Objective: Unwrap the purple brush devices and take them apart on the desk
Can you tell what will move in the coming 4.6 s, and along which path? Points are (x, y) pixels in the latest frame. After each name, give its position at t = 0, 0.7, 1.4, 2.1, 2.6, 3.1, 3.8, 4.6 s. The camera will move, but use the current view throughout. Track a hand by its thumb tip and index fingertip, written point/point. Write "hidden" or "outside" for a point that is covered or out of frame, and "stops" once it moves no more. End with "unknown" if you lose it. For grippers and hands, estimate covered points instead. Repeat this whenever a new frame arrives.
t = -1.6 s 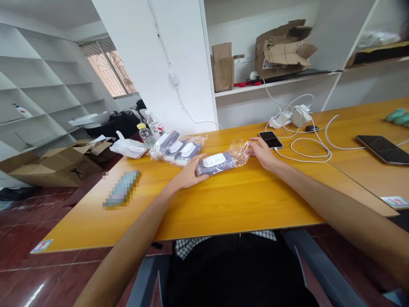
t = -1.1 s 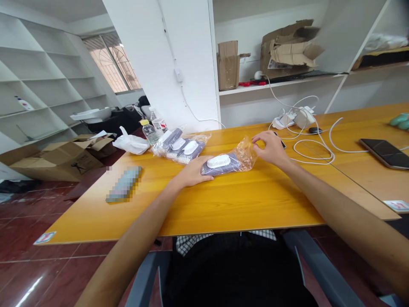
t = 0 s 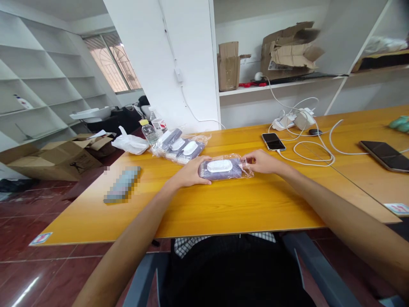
purple brush device with white bristles: (220, 169) (229, 156) (259, 140) (242, 157) (226, 169) (227, 175) stops
clear plastic wrapper bag: (227, 168) (226, 155) (217, 143) (229, 134) (225, 136) stops
small clear end cap: hidden (209, 160) (241, 146) (225, 165) (207, 170) (208, 178) (208, 178) (209, 175)
left hand: (211, 183)/(213, 160) (215, 171)/(212, 149) (219, 164)/(220, 159) (219, 141)/(225, 142) (216, 179)/(215, 160) (209, 165)/(214, 164) (203, 173)/(212, 160) (216, 188)/(219, 166)
right hand: (240, 167)/(243, 170) (242, 156)/(243, 152) (271, 128)/(272, 131) (250, 146)/(253, 146) (238, 165)/(239, 165) (240, 157)/(238, 166) (250, 167)/(237, 157) (238, 185)/(228, 166)

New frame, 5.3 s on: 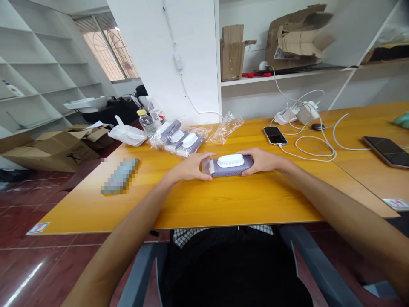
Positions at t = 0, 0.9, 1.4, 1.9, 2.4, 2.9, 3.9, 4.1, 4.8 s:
purple brush device with white bristles: (231, 165) (238, 159) (236, 164) (236, 167) stops
small clear end cap: (208, 167) (204, 157) stops
left hand: (211, 180)/(216, 155) (208, 165)/(208, 146) (216, 167)/(218, 162) (215, 181)/(217, 162) (217, 179)/(218, 163) (216, 182)/(219, 160) (221, 187)/(223, 169) (221, 188)/(224, 169) (222, 185)/(220, 164)
right hand: (243, 175)/(232, 159) (248, 170)/(239, 152) (246, 175)/(236, 156) (242, 152)/(236, 152) (244, 161)/(236, 158) (248, 183)/(233, 163) (250, 184)/(233, 165) (250, 183)/(235, 164) (244, 181)/(236, 162)

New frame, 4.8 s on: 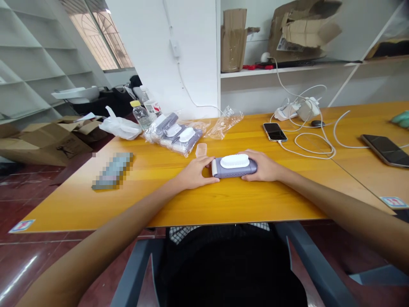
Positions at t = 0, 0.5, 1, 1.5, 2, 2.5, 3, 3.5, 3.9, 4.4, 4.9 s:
left hand: (219, 182)/(218, 160) (218, 181)/(212, 166) (220, 182)/(210, 169) (214, 179)/(213, 162) (211, 179)/(212, 173) (212, 182)/(220, 162) (212, 180)/(221, 164) (211, 180)/(219, 168) (211, 179)/(220, 161) (216, 181)/(220, 163) (216, 182)/(220, 162)

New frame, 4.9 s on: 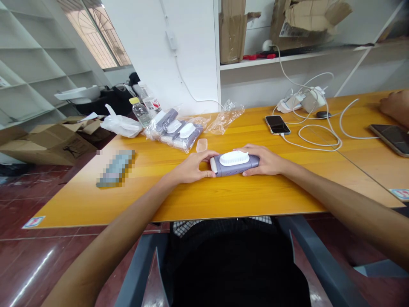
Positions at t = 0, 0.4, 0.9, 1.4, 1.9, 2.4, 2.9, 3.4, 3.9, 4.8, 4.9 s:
left hand: (217, 177)/(221, 157) (217, 176)/(221, 156) (215, 174)/(221, 158) (213, 176)/(221, 160) (214, 168)/(214, 158) (212, 172)/(215, 157) (213, 173)/(214, 158) (211, 175)/(212, 162) (213, 173)/(213, 159) stops

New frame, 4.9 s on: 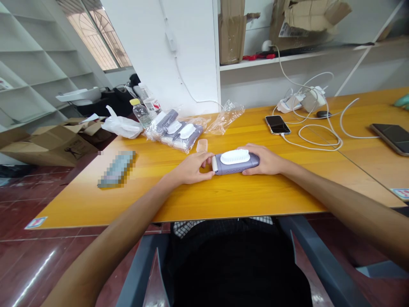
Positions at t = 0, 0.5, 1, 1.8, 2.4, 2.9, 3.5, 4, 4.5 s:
left hand: (213, 173)/(216, 161) (215, 174)/(216, 158) (214, 173)/(215, 158) (214, 173)/(216, 158) (215, 173)/(216, 161) (213, 177)/(212, 168) (214, 176)/(213, 164) (215, 178)/(212, 162) (216, 180)/(211, 168)

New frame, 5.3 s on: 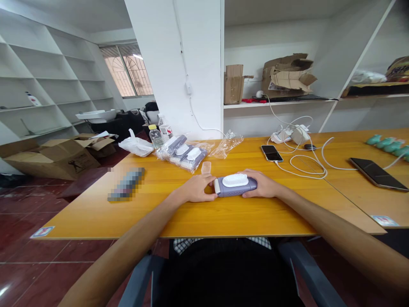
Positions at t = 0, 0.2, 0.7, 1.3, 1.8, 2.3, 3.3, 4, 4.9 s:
left hand: (216, 196)/(215, 189) (216, 197)/(217, 184) (217, 194)/(220, 180) (218, 194)/(220, 181) (216, 194)/(220, 180) (216, 196)/(218, 181) (221, 196)/(223, 177) stops

